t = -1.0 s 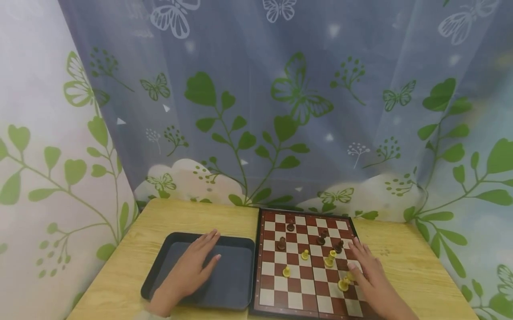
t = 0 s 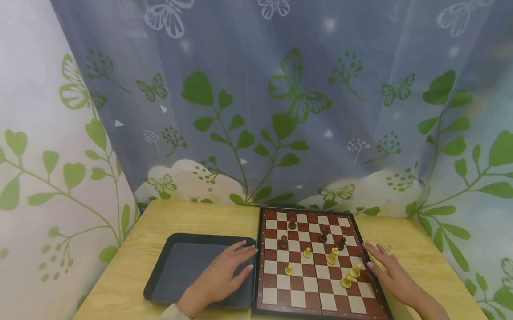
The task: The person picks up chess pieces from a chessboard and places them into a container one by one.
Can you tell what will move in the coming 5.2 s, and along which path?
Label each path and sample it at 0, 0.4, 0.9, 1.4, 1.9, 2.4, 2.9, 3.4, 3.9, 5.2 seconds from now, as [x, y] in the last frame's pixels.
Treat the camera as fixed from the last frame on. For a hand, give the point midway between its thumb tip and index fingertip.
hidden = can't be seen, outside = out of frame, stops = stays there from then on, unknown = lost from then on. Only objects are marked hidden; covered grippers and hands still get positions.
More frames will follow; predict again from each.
yellow chess pawn: [289, 269] [289, 269] [289, 269] [289, 269] [289, 269] [289, 269] [290, 269] [290, 269] [290, 270] [280, 262]
left hand: [256, 253] [260, 254] [272, 261] [280, 261] [287, 259] [291, 262] [291, 263] [291, 263] [291, 264] [283, 257]

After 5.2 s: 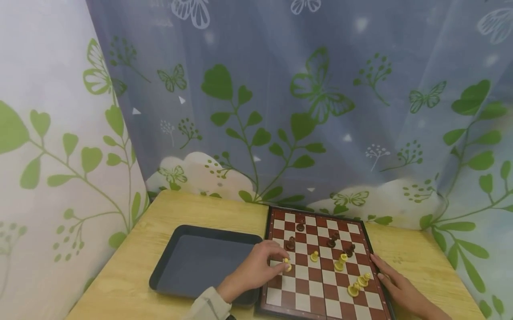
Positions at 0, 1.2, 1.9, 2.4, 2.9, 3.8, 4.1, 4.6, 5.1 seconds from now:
yellow chess pawn: [287, 264] [258, 255] [236, 252] [223, 252] [216, 250] [211, 251] stops
left hand: [290, 259] [261, 249] [239, 247] [227, 246] [221, 245] [216, 246] stops

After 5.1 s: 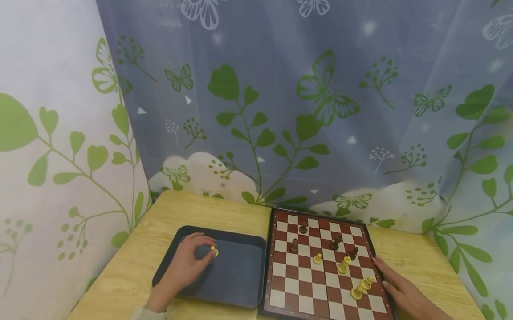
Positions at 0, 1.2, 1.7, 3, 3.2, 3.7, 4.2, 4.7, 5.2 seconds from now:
yellow chess pawn: [214, 252] [214, 250] [213, 250] [215, 251] [214, 252] [214, 255] [211, 258] [208, 260] [204, 258]

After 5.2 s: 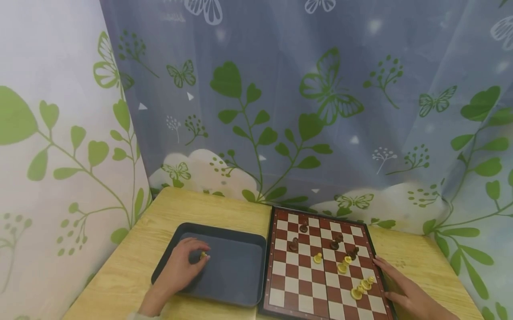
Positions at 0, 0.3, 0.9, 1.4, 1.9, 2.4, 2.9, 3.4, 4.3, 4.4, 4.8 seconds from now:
left hand: [213, 249] [214, 249] [222, 251] [233, 250] [251, 252] [270, 241] [284, 235] [291, 232] [295, 238] stops

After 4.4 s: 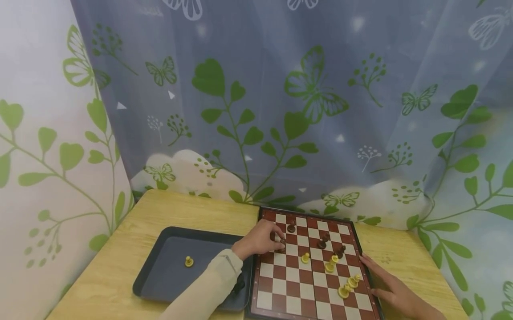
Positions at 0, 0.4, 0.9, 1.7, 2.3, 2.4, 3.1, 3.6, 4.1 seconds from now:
dark brown chess piece: [282, 243] [282, 243] [282, 238] [281, 237] [269, 240] [266, 238] [258, 241] [251, 246] [243, 250]
left hand: [283, 238] [284, 239] [285, 234] [283, 232] [271, 233] [269, 234] [262, 238] [256, 240] [247, 244]

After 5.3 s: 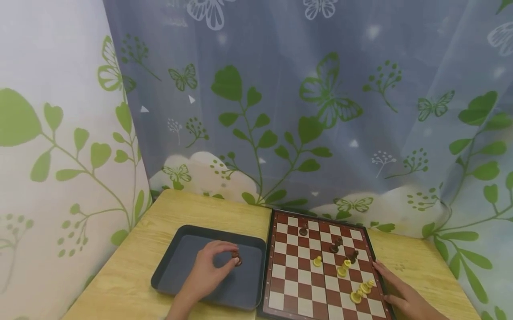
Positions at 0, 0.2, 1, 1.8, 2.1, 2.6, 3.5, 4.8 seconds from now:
dark brown chess piece: [237, 258] [236, 258] [226, 257] [221, 258] hidden hidden hidden hidden
left hand: [241, 250] [241, 251] [231, 251] [228, 251] [227, 250] [228, 249] [239, 241] [272, 218]

